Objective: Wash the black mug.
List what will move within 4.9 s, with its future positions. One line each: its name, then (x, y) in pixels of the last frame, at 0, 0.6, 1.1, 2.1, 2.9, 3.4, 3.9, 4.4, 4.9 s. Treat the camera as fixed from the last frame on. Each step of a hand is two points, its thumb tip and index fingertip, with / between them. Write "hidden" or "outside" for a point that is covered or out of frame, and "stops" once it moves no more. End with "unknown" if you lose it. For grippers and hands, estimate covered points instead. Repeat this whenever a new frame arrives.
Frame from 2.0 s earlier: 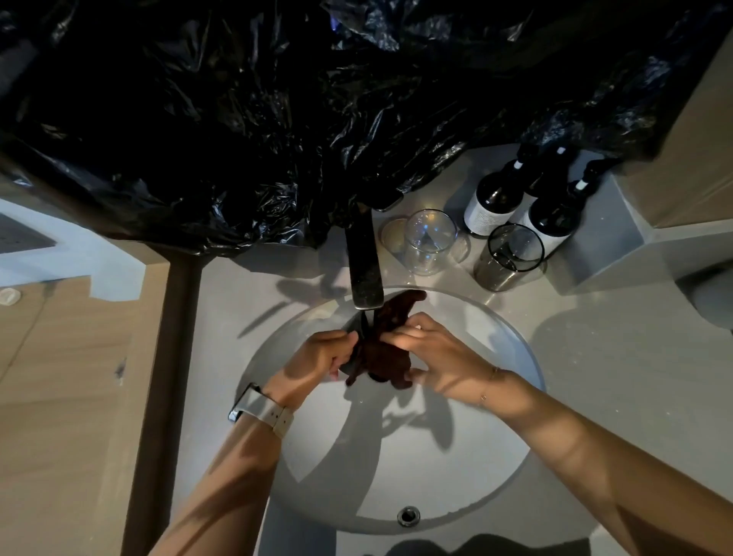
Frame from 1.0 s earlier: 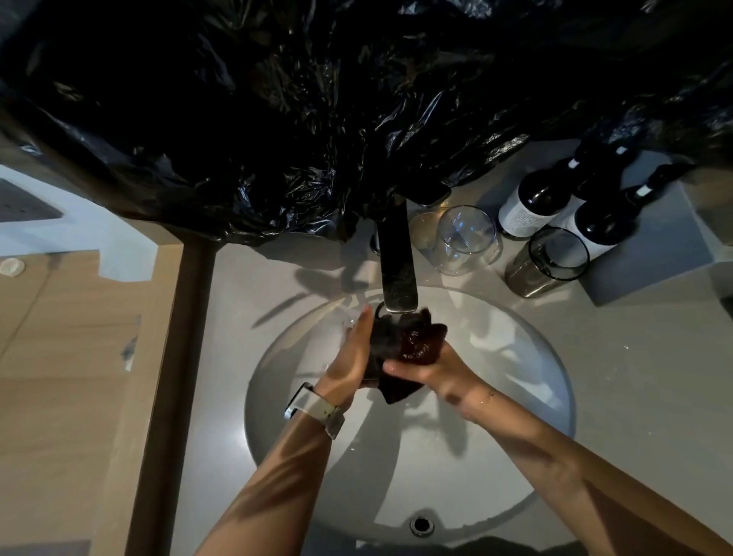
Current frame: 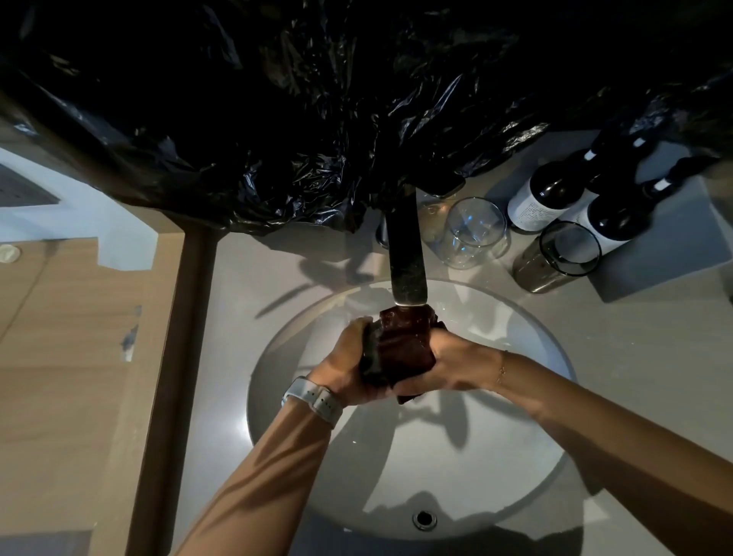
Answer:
black mug: (378, 353) (390, 349) (387, 346) (379, 358) (384, 349) (389, 358) (400, 355) (394, 322) (394, 330)
dark red cloth: (407, 344) (412, 349) (419, 351) (408, 343) (415, 337) (414, 339) (436, 342) (467, 340) (453, 334)
left hand: (376, 323)/(408, 340) (365, 306)/(386, 321) (384, 320)/(387, 328) (378, 317)/(407, 337) (385, 313)/(415, 332) (376, 303)/(393, 337) (384, 315)/(388, 328) (372, 315)/(375, 322) (380, 326)/(380, 333)
right hand: (397, 390)/(380, 345) (384, 345)/(377, 326) (393, 318)/(386, 324) (377, 372)/(383, 340) (382, 360)/(386, 328) (385, 328)/(385, 328) (427, 312)/(425, 328) (431, 348)/(438, 351) (424, 337)/(416, 324)

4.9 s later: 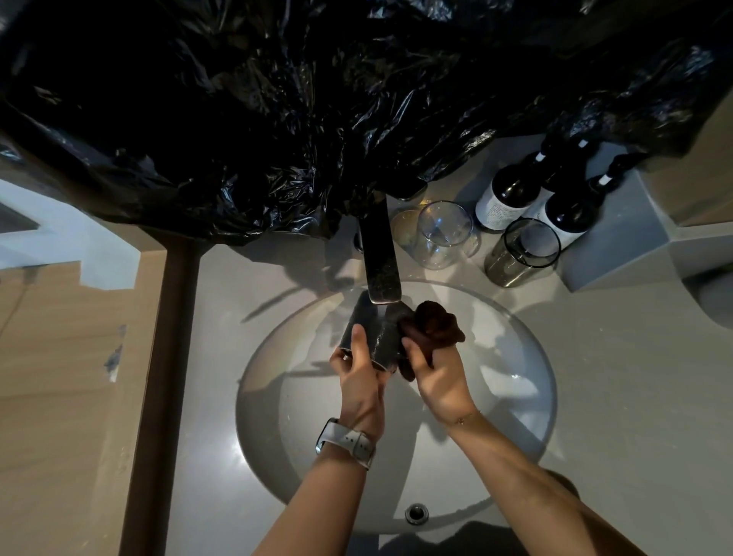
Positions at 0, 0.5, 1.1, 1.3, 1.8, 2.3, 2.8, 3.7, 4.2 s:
black mug: (376, 331) (368, 342) (367, 352) (364, 351) (363, 349) (366, 356) (381, 334) (378, 337) (360, 348)
dark red cloth: (432, 330) (422, 330) (416, 335) (415, 325) (415, 325) (409, 329) (424, 319) (446, 324) (422, 334)
left hand: (362, 328)/(362, 335) (369, 328)/(359, 327) (380, 334)/(356, 330) (355, 318)/(377, 324) (371, 328)/(354, 328) (374, 339)/(349, 330) (399, 372)/(374, 305) (348, 314)/(380, 323) (357, 317)/(339, 316)
right hand: (404, 335)/(397, 324) (400, 325)/(394, 317) (396, 327)/(392, 323) (400, 311)/(390, 315) (408, 313)/(394, 316) (392, 313)/(383, 324) (407, 326)/(403, 322) (442, 308)/(427, 319) (424, 317)/(411, 321)

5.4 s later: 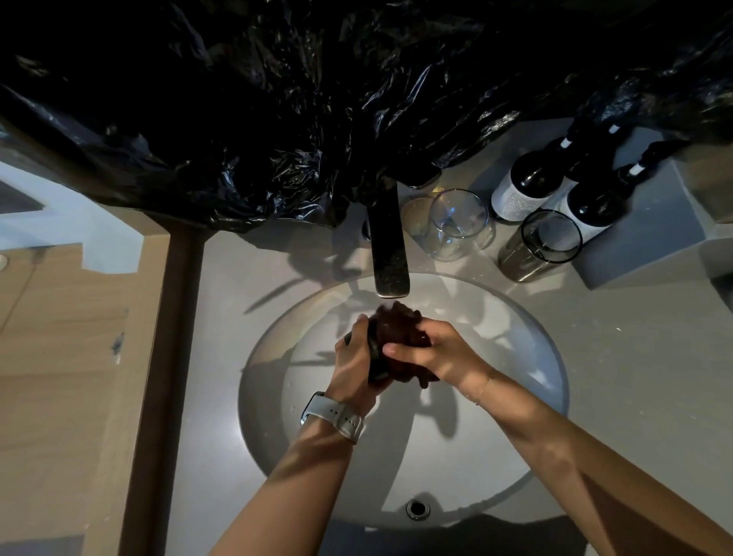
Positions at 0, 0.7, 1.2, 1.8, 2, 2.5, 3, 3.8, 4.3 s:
black mug: (373, 349) (372, 335) (375, 347) (377, 331) (388, 332) (374, 330) (378, 344) (368, 355) (378, 364)
dark red cloth: (404, 342) (402, 329) (393, 329) (398, 363) (396, 371) (455, 326) (417, 338) (407, 339) (390, 320)
left hand: (366, 316)/(389, 326) (370, 294)/(369, 311) (357, 312)/(385, 324) (367, 333)/(359, 309) (351, 308)/(360, 333) (356, 322)/(351, 349) (366, 335)/(374, 354) (353, 336)/(356, 362) (357, 345)/(370, 360)
right hand: (383, 350)/(389, 342) (380, 339)/(374, 325) (371, 348)/(371, 333) (387, 314)/(379, 323) (381, 316)/(369, 322) (432, 330)/(421, 327) (388, 343)/(385, 333) (381, 352)/(374, 351) (371, 334)/(366, 329)

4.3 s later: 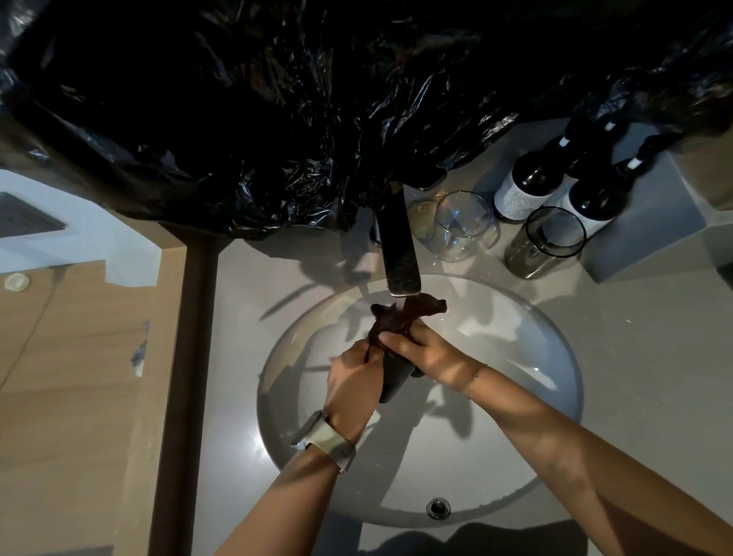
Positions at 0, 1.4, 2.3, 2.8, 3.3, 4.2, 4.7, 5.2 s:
black mug: (392, 365) (399, 345) (393, 340) (404, 328) (395, 341) (404, 344) (384, 334) (382, 330)
dark red cloth: (402, 321) (428, 311) (408, 297) (449, 326) (433, 330) (461, 378) (434, 360) (433, 355)
left hand: (371, 346)/(384, 360) (365, 332)/(369, 343) (372, 337)/(380, 346) (394, 359)/(380, 355) (369, 313)/(402, 326) (388, 318)/(413, 335) (364, 308)/(394, 320) (363, 303)/(387, 313)
right hand: (384, 335)/(378, 331) (420, 295)/(402, 296) (394, 301)/(394, 306) (430, 325)/(433, 316) (426, 329)/(429, 319) (406, 347)/(426, 354) (386, 329)/(400, 327) (401, 309)/(400, 311)

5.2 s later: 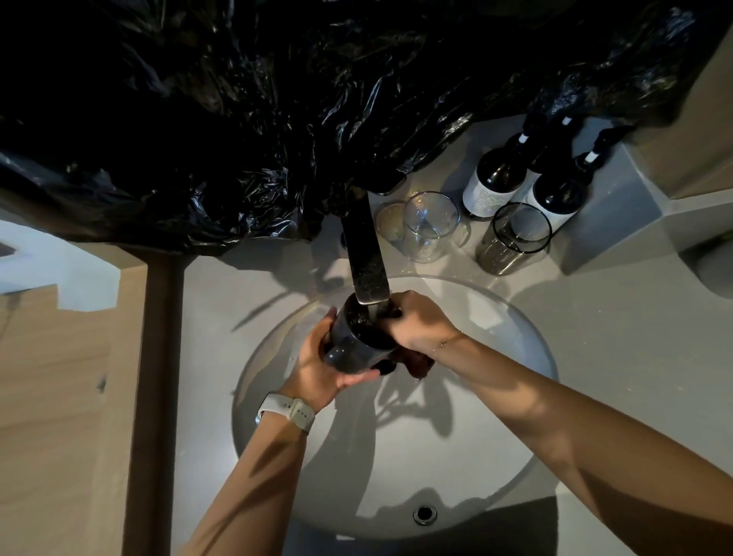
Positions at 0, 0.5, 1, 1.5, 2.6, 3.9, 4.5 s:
black mug: (359, 337) (359, 339) (373, 348) (363, 347) (365, 349) (363, 357) (453, 333)
dark red cloth: (410, 359) (406, 326) (396, 337) (392, 348) (387, 339) (488, 392) (582, 412)
left hand: (336, 311)/(363, 319) (340, 317)/(372, 324) (348, 324)/(373, 330) (342, 321)/(366, 332) (358, 324)/(379, 349) (348, 325)/(349, 334) (466, 337)/(472, 321)
right hand: (375, 315)/(375, 316) (411, 337)/(401, 311) (372, 338)/(393, 346) (382, 342)/(395, 352) (377, 341)/(384, 337) (503, 396)/(479, 369) (539, 338)/(540, 360)

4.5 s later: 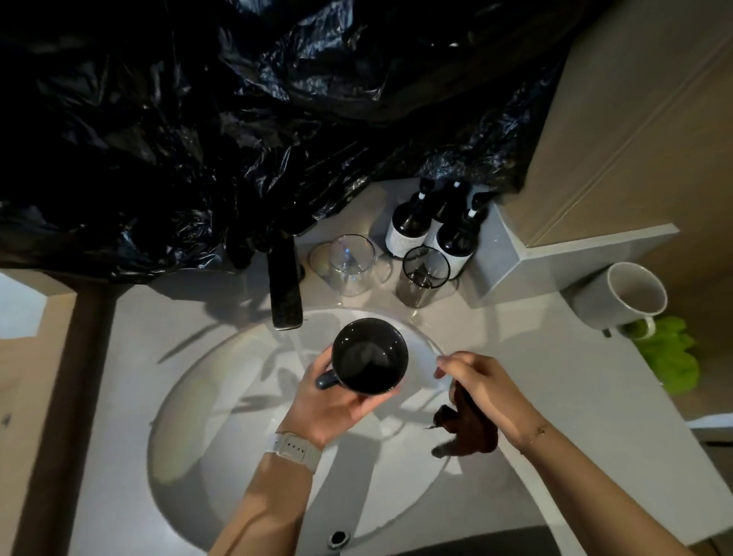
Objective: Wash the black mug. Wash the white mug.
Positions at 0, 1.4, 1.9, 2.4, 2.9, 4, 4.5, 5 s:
black mug: (368, 358) (463, 309) stops
dark red cloth: (467, 424) (576, 385) (702, 395) (722, 405) (636, 415) (384, 395) (386, 408) (396, 423)
white mug: (620, 298) (620, 298) (620, 298) (603, 303) (509, 349) (314, 360) (294, 368) (262, 365)
left hand: (368, 358)/(385, 347) (430, 305)/(434, 309) (613, 336)/(622, 331) (673, 324)/(648, 342) (524, 373)/(518, 400) (284, 384)/(280, 406) (287, 382)/(284, 399) (269, 395)/(265, 403)
right hand: (436, 360)/(436, 380) (542, 337)/(532, 337) (675, 338)/(673, 353) (699, 350)/(692, 365) (613, 355)/(603, 368) (370, 350)/(373, 362) (369, 359)/(364, 372) (376, 373)/(374, 387)

